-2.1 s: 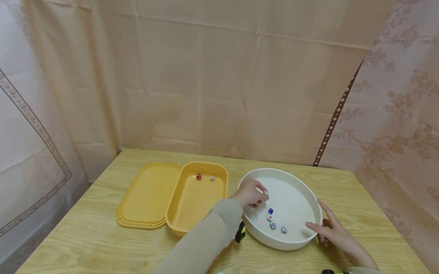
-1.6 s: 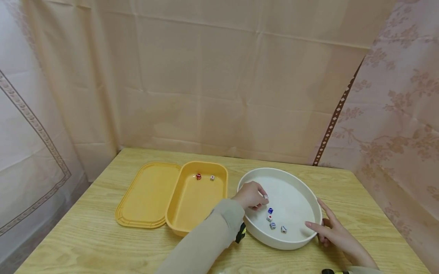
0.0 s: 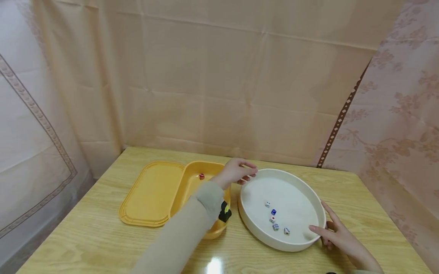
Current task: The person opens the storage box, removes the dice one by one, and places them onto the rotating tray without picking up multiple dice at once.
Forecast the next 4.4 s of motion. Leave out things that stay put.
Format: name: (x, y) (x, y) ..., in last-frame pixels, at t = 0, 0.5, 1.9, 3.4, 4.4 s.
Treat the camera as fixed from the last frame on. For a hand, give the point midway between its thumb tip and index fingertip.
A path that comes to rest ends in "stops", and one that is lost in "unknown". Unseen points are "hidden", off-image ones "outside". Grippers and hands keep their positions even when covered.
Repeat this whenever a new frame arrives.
left hand: (258, 169) (241, 163) (218, 177) (220, 183) (220, 182)

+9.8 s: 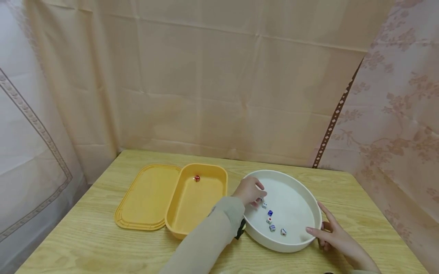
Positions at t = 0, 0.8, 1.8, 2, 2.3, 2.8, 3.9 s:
left hand: (266, 193) (265, 165) (233, 158) (226, 160) (220, 163) (208, 166) (202, 178)

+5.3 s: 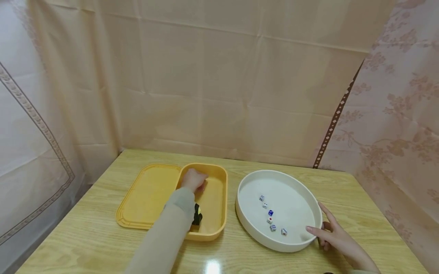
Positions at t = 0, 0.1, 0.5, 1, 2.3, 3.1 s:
red die: hidden hidden (217, 167) (233, 170) (261, 202) (259, 207)
left hand: (207, 179) (209, 175) (220, 169) (237, 173) (264, 206) (260, 212)

